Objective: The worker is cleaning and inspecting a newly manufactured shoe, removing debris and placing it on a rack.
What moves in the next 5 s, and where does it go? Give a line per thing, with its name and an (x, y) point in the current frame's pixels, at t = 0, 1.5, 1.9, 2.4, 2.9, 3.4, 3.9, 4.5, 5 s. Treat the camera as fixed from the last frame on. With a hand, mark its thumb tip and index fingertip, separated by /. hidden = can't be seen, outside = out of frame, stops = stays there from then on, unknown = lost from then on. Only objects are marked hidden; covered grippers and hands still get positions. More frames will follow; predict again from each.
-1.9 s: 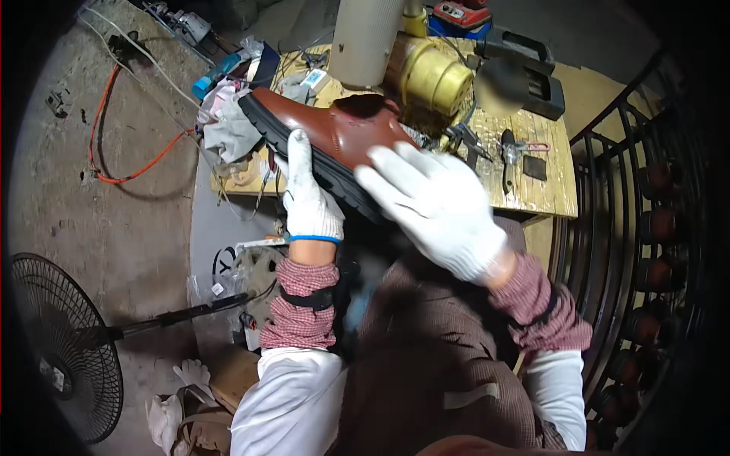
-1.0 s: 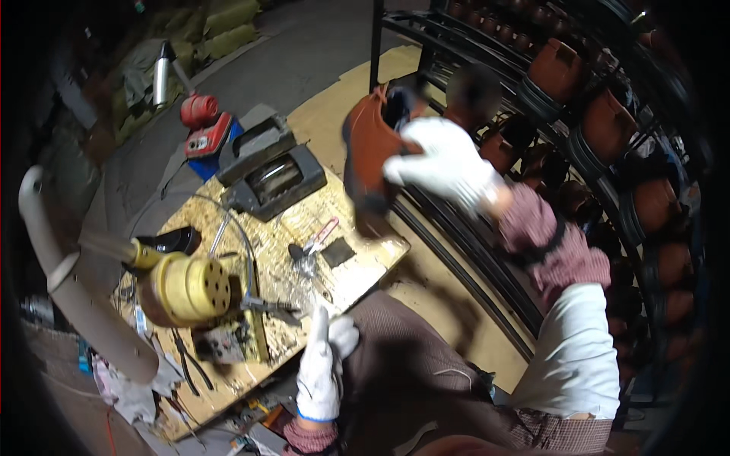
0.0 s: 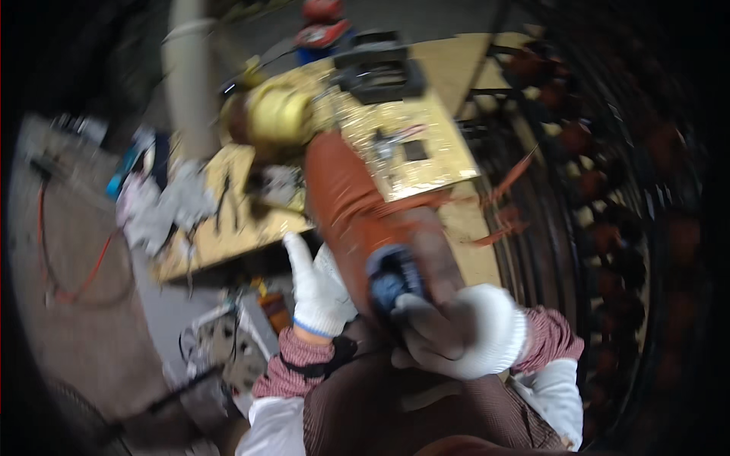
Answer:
brown leather shoe: (367, 228) (277, 247) (251, 213) (217, 199) (203, 177) (226, 233) (486, 154) (618, 59) hidden
brown leather shoe: (662, 149) (662, 149) (662, 149) (662, 149) (662, 149) (662, 149) (662, 149) (662, 149) (329, 250)
left hand: (292, 237)/(344, 219) (240, 275)/(264, 249) (209, 218)/(234, 202) (187, 207)/(184, 196) (162, 176)/(161, 185) (186, 249)/(190, 240) (371, 183)/(390, 160) (313, 216)/(347, 198) (293, 255)/(332, 229)
right hand: (411, 337)/(402, 320) (407, 294)/(402, 268) (407, 293)/(402, 268) (408, 286)/(404, 263) (375, 264)/(361, 235) (377, 302)/(374, 292) (520, 269)/(542, 221) (673, 112)/(686, 121) (401, 363)/(393, 330)

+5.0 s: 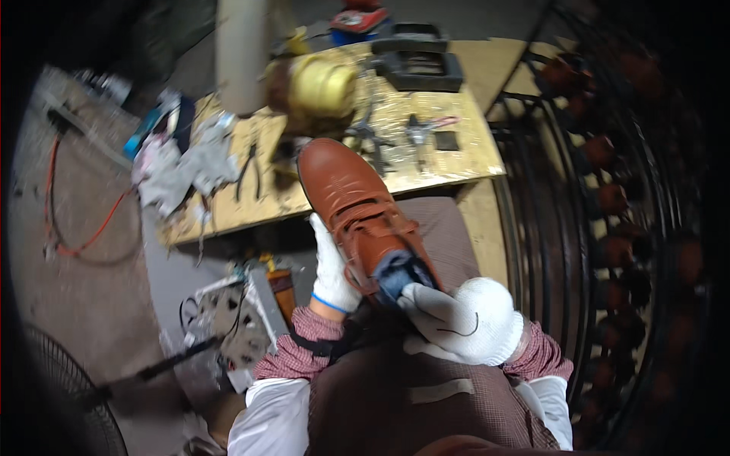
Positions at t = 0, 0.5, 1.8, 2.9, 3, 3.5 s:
brown leather shoe: (363, 222) (243, 171) (229, 162) (206, 148) (205, 147) (219, 166)
left hand: (320, 226)/(361, 206) (247, 212)/(279, 187) (214, 178)/(223, 170) (192, 153)/(184, 184) (190, 151)/(185, 182) (203, 177)/(193, 202)
right hand: (420, 345)/(417, 310) (429, 287)/(433, 253) (428, 274)/(428, 248) (411, 211)/(414, 194) (418, 189)/(421, 167) (417, 156)/(419, 123)

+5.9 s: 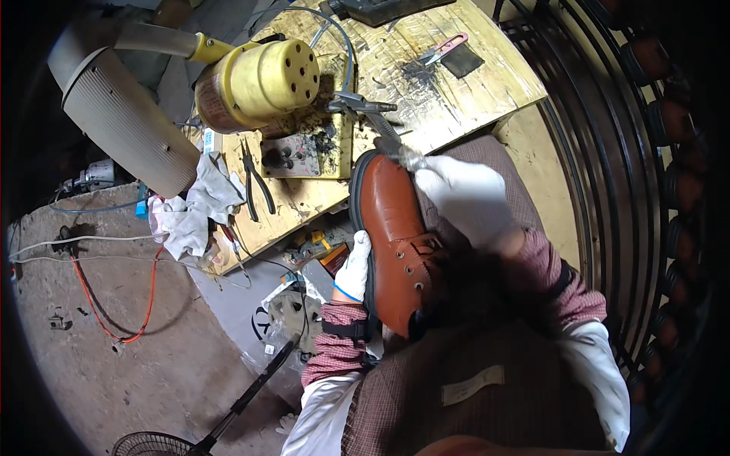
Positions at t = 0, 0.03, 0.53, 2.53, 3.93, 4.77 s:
brown leather shoe: (394, 242) (393, 241) (391, 241) (359, 287) (395, 227) (225, 300)
small brush: (399, 154) (399, 153) (399, 155) (419, 83) stops
left hand: (356, 232)/(391, 230) (357, 232)/(392, 229) (356, 233)/(390, 229) (300, 254)/(339, 200) (327, 245)/(367, 192) (254, 268)/(279, 217)
right hand: (422, 193)/(420, 189) (423, 187)/(420, 181) (419, 185)/(425, 185) (460, 303)/(435, 296) (470, 357)/(457, 339) (486, 277)/(484, 249)

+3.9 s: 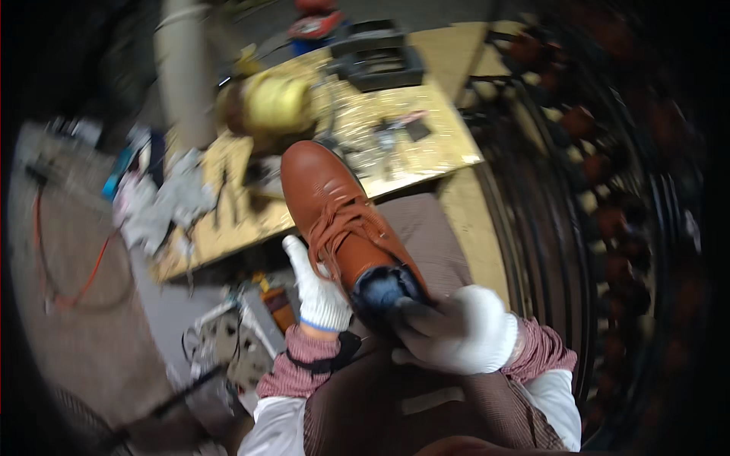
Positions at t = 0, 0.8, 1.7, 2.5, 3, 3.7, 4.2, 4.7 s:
brown leather shoe: (348, 234) (207, 244) (128, 169) (123, 246) (285, 240) (175, 230) (699, 177) (699, 177)
brown leather shoe: hidden hidden hidden hidden hidden hidden (612, 332) (688, 230)
left hand: (288, 245)/(324, 217) (208, 268)/(240, 229) (160, 167)/(146, 177) (154, 248)/(167, 229) (230, 255)/(267, 219) (193, 257)/(216, 219) (360, 231)/(387, 192) (360, 227)/(385, 200)
right hand: (410, 351)/(398, 327) (419, 291)/(417, 265) (426, 269)/(425, 245) (406, 290)/(408, 286) (402, 321)/(365, 255) (417, 281)/(417, 225) outside/(592, 425) unknown

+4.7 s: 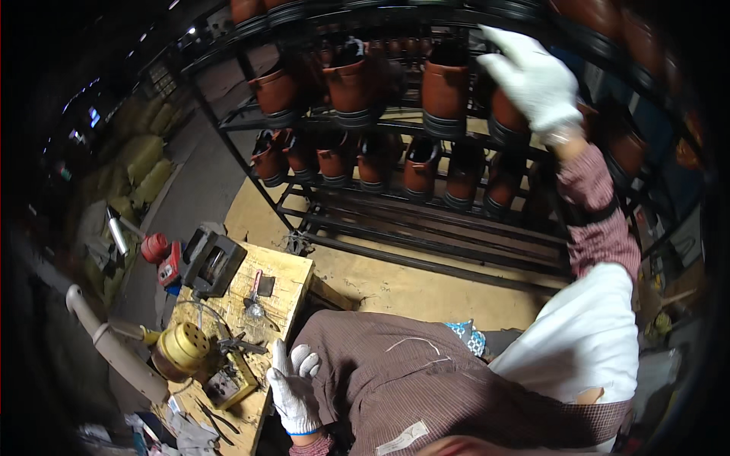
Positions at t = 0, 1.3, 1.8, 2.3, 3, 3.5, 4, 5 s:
brown leather shoe: (509, 114) (168, 420) (246, 430) (210, 425) (167, 416) (160, 411) (202, 437) (523, 109)
left hand: (261, 370)/(275, 342) (230, 443)/(222, 417) (273, 428)/(276, 444) (247, 445)/(260, 419) (197, 433)/(190, 437) (170, 423)/(168, 443) (206, 446)/outside (294, 331)/(313, 302)
right hand: (491, 57)/(491, 30) (350, 371)/(329, 356) (337, 380)/(311, 370) (358, 369)/(337, 358) (363, 360)/(344, 350) (325, 368)/(302, 360) (309, 406)/(314, 403) (525, 94)/(523, 70)

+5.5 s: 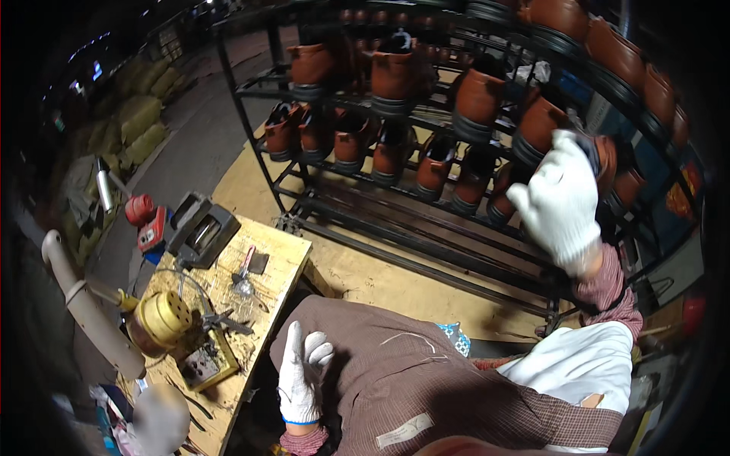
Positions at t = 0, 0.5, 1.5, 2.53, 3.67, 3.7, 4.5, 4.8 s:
brown leather shoe: (600, 165) (234, 396) (241, 405) (165, 404) (190, 417) (192, 416) (247, 381) (611, 253)
left hand: (289, 351)/(294, 324) (258, 407)/(241, 396) (233, 447)/(230, 408) (156, 420)/(151, 427) (175, 450)/(171, 428) (177, 451)/(172, 429) (224, 425)/(230, 387) (280, 315)/(303, 276)
right hand: (520, 191)/(538, 186) (344, 412)/(306, 409) (334, 347)/(318, 340) (348, 335)/(337, 327) (342, 349)/(335, 344) (343, 342)/(334, 336) (329, 412)/(293, 396) (607, 265)/(606, 243)

